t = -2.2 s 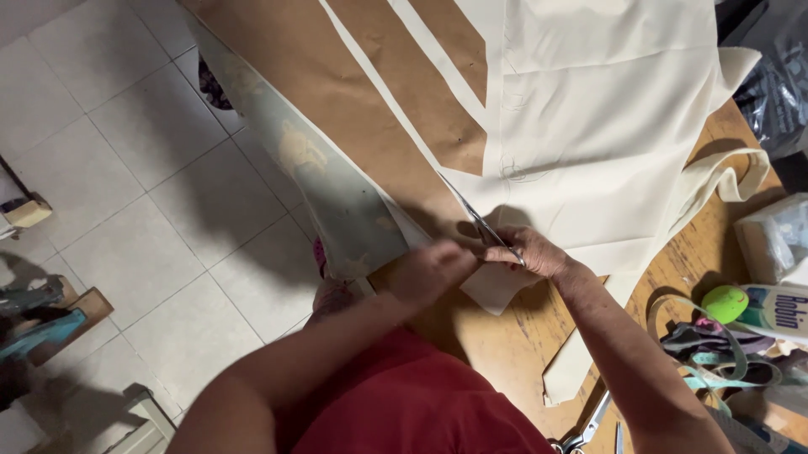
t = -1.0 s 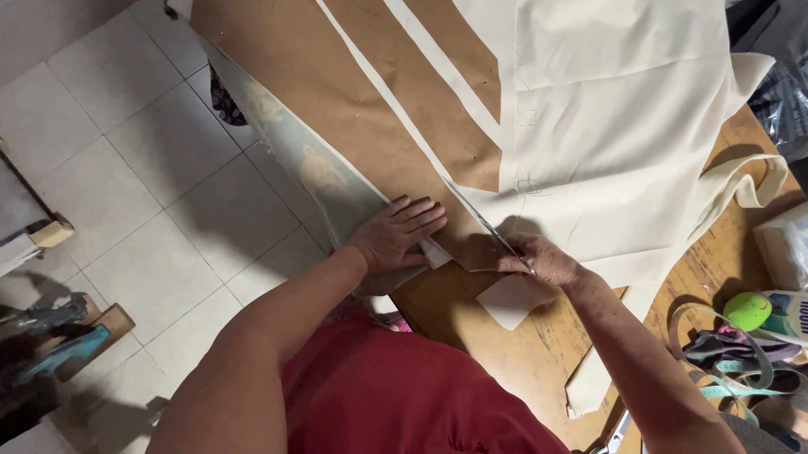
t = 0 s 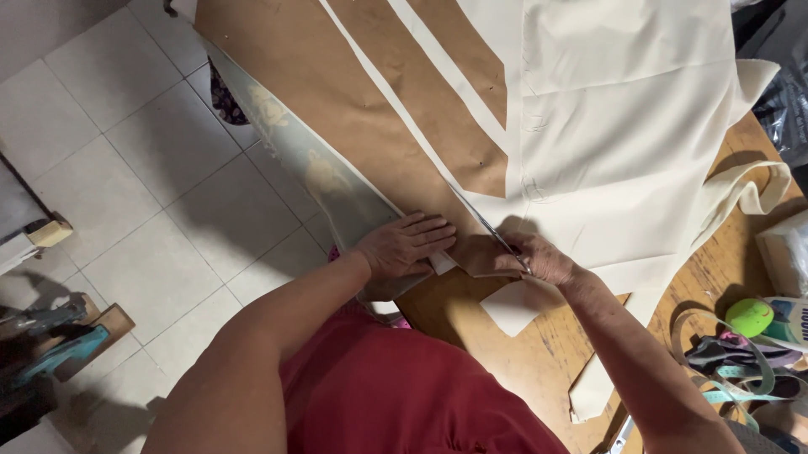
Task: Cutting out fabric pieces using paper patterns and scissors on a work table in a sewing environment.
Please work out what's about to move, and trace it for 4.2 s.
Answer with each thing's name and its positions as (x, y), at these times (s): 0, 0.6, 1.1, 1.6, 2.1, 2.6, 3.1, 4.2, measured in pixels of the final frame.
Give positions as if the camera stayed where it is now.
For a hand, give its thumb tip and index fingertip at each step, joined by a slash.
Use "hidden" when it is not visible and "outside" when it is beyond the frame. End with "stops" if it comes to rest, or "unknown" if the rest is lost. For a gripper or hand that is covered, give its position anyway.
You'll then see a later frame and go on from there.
metal tailoring scissors: (495, 235) (488, 231) (487, 227) (482, 222) (478, 217) (470, 209) (470, 206) (461, 196)
right hand: (486, 266)/(493, 252) (482, 260)/(488, 244) (477, 257)/(487, 245) (478, 253)/(491, 252) (471, 245)/(483, 240) (459, 236)/(471, 221) (463, 238)/(474, 230) (453, 226)/(465, 220)

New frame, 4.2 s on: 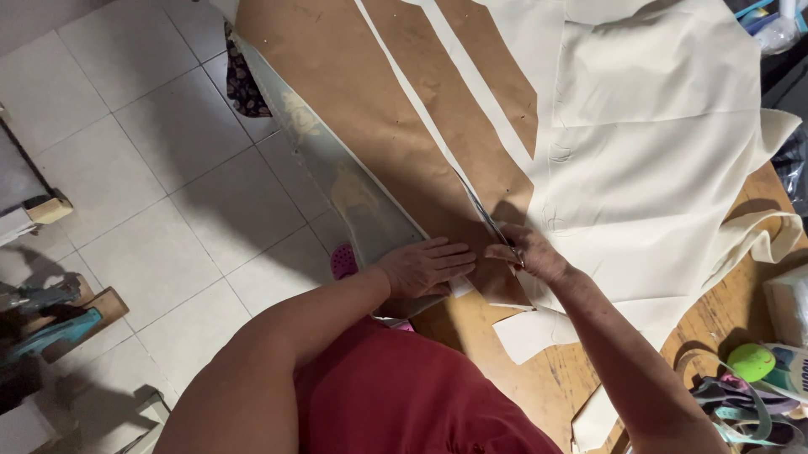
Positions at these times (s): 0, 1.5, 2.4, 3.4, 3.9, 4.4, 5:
metal tailoring scissors: (490, 223) (483, 209) (479, 203) (471, 190) (473, 189) (468, 183) (465, 176)
left hand: (455, 296)/(475, 266) (453, 295)/(473, 265) (429, 209)/(433, 162) (426, 212)/(425, 159) stops
right hand: (481, 252)/(491, 247) (477, 237)/(491, 236) (475, 233)/(487, 230) (466, 220)/(478, 218) (467, 218)/(481, 219) (466, 210)/(477, 210) (461, 201)/(471, 199)

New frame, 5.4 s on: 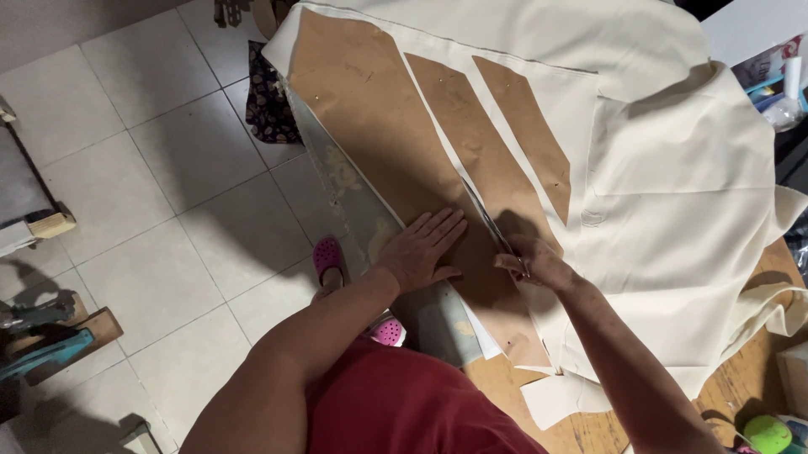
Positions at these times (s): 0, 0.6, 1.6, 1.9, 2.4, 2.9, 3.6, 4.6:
metal tailoring scissors: (497, 233) (494, 226) (486, 213) (486, 213) (481, 205) (481, 201) (475, 196) (474, 188)
left hand: (463, 273)/(467, 222) (463, 272)/(468, 222) (462, 273)/(465, 222) (462, 272)/(465, 222) (461, 272)/(464, 221) (461, 273)/(464, 220) (461, 272)/(464, 220) (428, 170)/(398, 105)
right hand: (491, 261)/(506, 263) (486, 252)/(502, 255) (478, 238)/(496, 239) (478, 239)/(493, 241) (469, 231)/(485, 234) (474, 224)/(487, 226) (460, 220)/(476, 224) (469, 214)/(484, 218)

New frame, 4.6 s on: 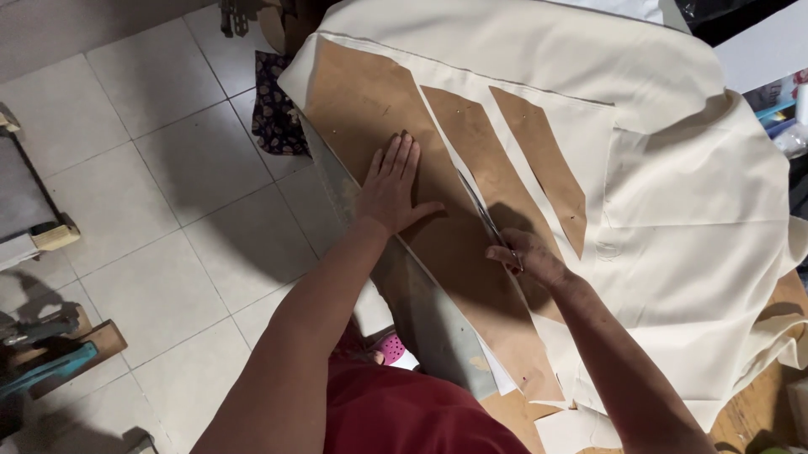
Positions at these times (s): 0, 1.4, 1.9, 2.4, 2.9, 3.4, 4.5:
metal tailoring scissors: (491, 226) (484, 211) (479, 202) (475, 196) (473, 194) (470, 187) (468, 181)
left hand: (446, 210)/(417, 144) (444, 207)/(415, 142) (443, 206)/(415, 142) (443, 205)/(414, 141) (442, 204)/(414, 140) (439, 196)/(413, 140) (422, 140)/(395, 95)
right hand: (486, 253)/(501, 256) (473, 238)/(492, 241) (468, 227)/(487, 230) (463, 221)/(483, 224) (460, 216)/(480, 222) (456, 208)/(477, 217) (457, 206)/(473, 212)

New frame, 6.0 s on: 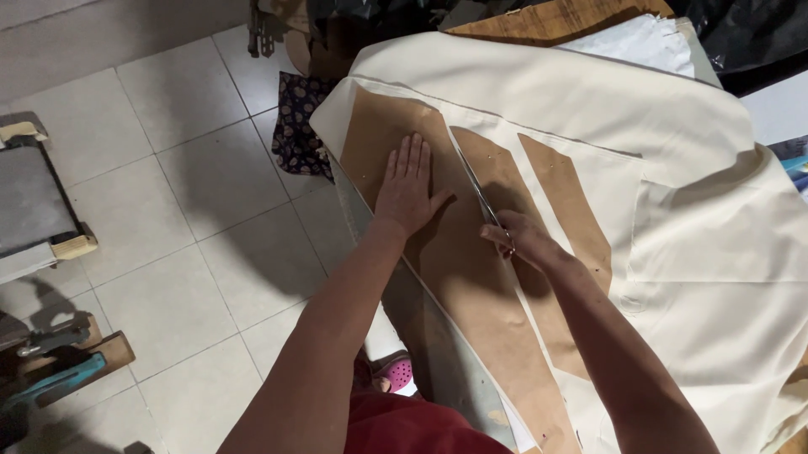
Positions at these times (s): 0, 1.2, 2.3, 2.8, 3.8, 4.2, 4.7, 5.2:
metal tailoring scissors: (487, 209) (479, 192) (473, 182) (471, 175) (463, 157) (463, 157) (458, 150) (455, 143)
right hand: (477, 231)/(494, 238) (472, 216)/(490, 222) (464, 206)/(482, 214) (458, 201)/(476, 208) (453, 179)/(469, 188) (455, 184)/(470, 191) (442, 174)/(464, 183) (442, 164)/(463, 175)

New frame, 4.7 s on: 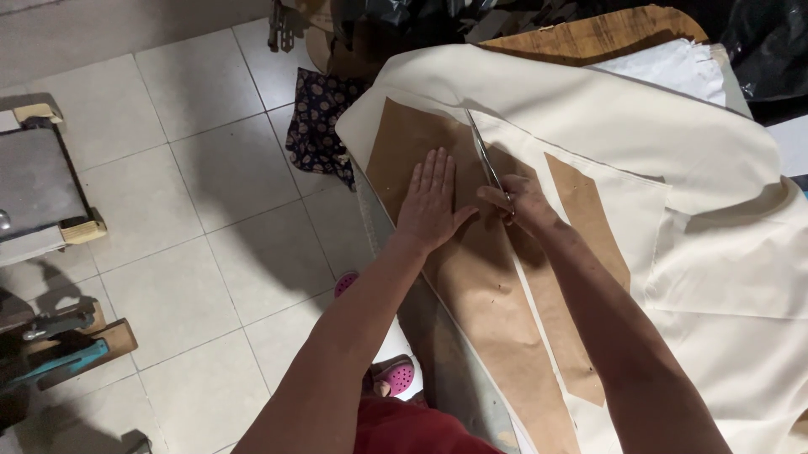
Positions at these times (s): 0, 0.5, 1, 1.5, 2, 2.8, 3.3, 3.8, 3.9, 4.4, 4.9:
metal tailoring scissors: (490, 170) (487, 162) (483, 152) (480, 144) (481, 142) (477, 134) (474, 138) (451, 217) (406, 241) (340, 208) (344, 189)
left hand: (480, 208)/(452, 158) (479, 208)/(451, 159) (478, 206)/(450, 158) (478, 207)/(450, 156) (478, 209)/(450, 157) (480, 209)/(448, 152) (456, 188)/(435, 145) (357, 154)/(354, 163) (357, 151)/(348, 156) (363, 147)/(350, 153) (352, 142)/(345, 150)
right hand: (472, 193)/(492, 203) (472, 183)/(492, 194) (462, 170)/(482, 182) (462, 164)/(476, 171) (461, 160)/(477, 168) (464, 153)/(477, 161) (461, 160)/(475, 167) (426, 243)/(431, 243) (382, 261)/(384, 263) (318, 241)/(321, 251) (322, 202)/(326, 220)

